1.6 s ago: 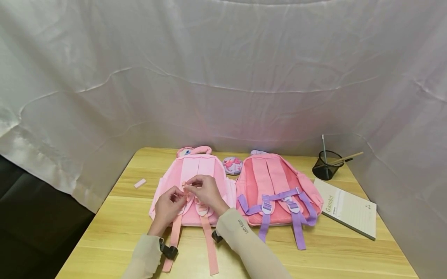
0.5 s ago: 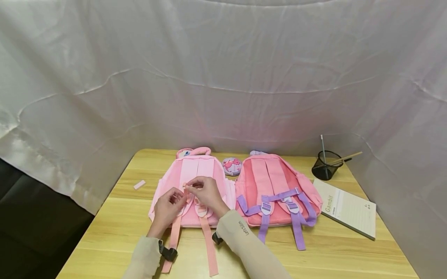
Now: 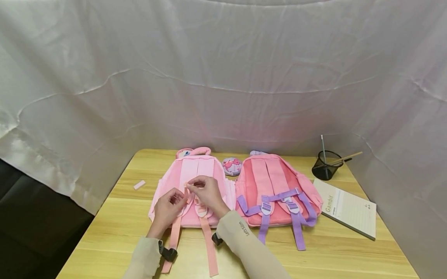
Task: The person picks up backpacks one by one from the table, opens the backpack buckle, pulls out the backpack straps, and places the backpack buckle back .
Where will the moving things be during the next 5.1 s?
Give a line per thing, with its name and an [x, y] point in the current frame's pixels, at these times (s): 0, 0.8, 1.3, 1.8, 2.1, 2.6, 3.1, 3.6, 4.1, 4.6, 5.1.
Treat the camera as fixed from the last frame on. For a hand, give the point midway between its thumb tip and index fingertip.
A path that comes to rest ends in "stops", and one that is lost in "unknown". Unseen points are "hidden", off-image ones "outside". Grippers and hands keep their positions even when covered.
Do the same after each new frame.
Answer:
left hand: [187, 198] [186, 196] [185, 194] [184, 190] [184, 191] [183, 190] [182, 190] [183, 190] [183, 191] stops
right hand: [189, 184] [189, 185] [190, 185] [188, 189] [188, 189] [186, 193] stops

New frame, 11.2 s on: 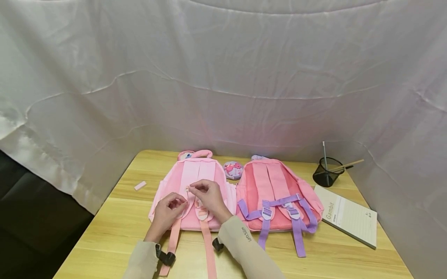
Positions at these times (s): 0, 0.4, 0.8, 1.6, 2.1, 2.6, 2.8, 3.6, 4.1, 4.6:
peach backpack strap with pink buckle: [188, 190] [187, 190] [189, 190] [190, 190] [192, 189] [193, 188] [194, 187] [199, 185] [203, 186] [209, 189]
right hand: [191, 187] [190, 188] [191, 187] [193, 186] [195, 186] [197, 184] [198, 183] [206, 178] [211, 179] [217, 184]

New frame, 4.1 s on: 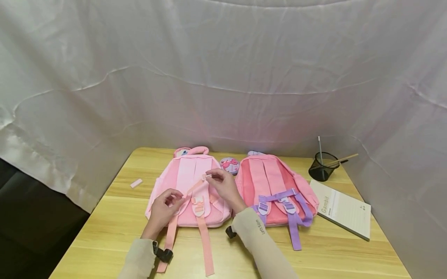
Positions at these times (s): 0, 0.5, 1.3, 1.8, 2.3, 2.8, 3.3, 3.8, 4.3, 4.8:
left hand: [185, 198] [186, 198] [186, 198] [186, 198] [186, 198] [185, 196] [181, 188] [174, 165] [178, 167] [178, 173]
right hand: [208, 175] [214, 180] [214, 184] [215, 185] [215, 185] [226, 182] [268, 184] [300, 175] [308, 175] [303, 181]

